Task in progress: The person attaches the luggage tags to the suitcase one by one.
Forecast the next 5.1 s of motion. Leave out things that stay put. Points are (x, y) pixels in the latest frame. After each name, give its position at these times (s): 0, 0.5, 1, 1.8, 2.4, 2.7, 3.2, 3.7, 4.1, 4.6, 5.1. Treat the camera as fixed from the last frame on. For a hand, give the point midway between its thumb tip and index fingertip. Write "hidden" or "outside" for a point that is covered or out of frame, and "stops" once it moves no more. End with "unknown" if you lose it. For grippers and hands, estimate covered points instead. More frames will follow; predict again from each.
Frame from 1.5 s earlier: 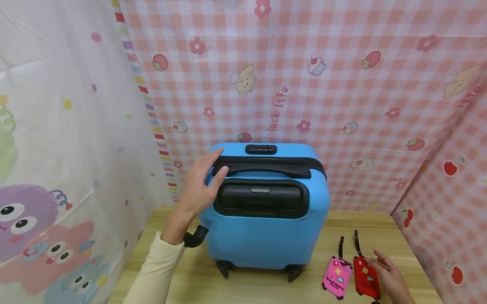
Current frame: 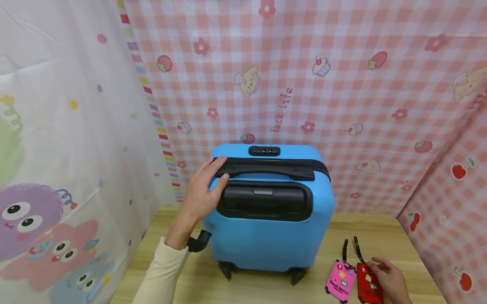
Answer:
red luggage tag: (369, 284) (367, 283) (366, 284) (370, 255) (366, 229) (363, 223) (354, 217) (332, 216) (310, 225) (293, 230) (283, 222)
right hand: (363, 255) (362, 259) (359, 259) (366, 227) (369, 204) (368, 196) (359, 188) (337, 186) (312, 193) (289, 196) (275, 189)

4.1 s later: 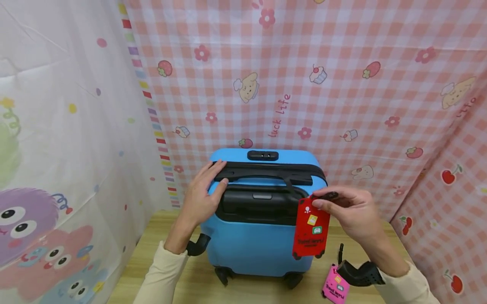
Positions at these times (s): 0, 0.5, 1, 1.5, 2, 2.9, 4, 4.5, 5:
red luggage tag: (311, 228) (293, 233) (283, 224) (275, 215) (276, 212) (274, 214) (267, 210) (259, 211) (253, 208)
left hand: (227, 169) (227, 170) (232, 171) (245, 168) (255, 172) (255, 171) (249, 162) (248, 156) (249, 157)
right hand: (311, 197) (288, 200) (275, 192) (266, 184) (266, 179) (266, 182) (264, 183) (254, 183) (251, 180)

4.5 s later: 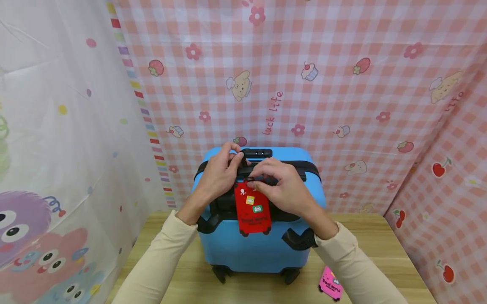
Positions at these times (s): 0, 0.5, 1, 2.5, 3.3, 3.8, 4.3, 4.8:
red luggage tag: (253, 208) (247, 205) (243, 208) (246, 206) stops
left hand: (242, 154) (242, 155) (243, 160) (245, 166) (242, 164) (241, 160) (243, 161) (246, 161)
right hand: (247, 180) (244, 177) (248, 171) (246, 166) stops

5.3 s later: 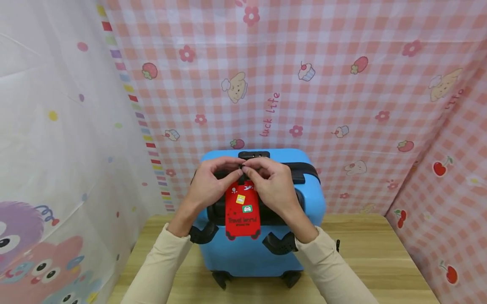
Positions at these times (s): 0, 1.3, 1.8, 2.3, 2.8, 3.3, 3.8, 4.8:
left hand: (244, 166) (241, 173) stops

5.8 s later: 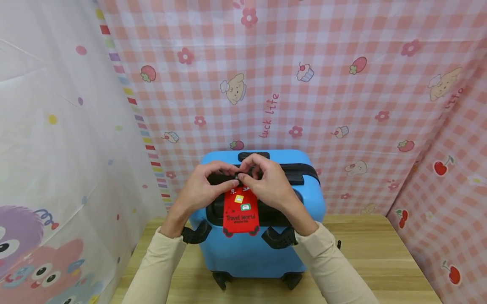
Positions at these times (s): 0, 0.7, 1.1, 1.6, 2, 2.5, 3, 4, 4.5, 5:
left hand: (238, 176) (237, 175) (237, 175) (238, 174) (238, 175) (237, 174) (237, 173) (225, 171) unknown
right hand: (239, 173) (239, 175) (239, 175) (240, 175) (241, 175) (239, 174) (240, 174) (272, 177) (299, 176) (327, 186)

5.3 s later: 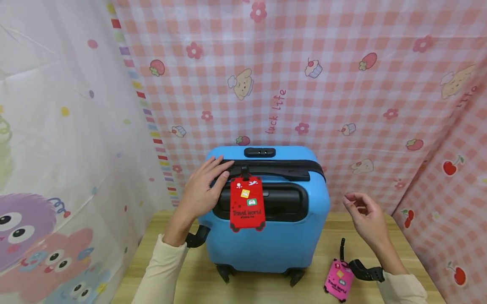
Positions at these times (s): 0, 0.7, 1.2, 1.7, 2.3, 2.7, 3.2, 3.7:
right hand: (339, 196) (342, 225) (340, 247) (336, 255) (335, 260) (335, 261) (335, 259) (331, 257)

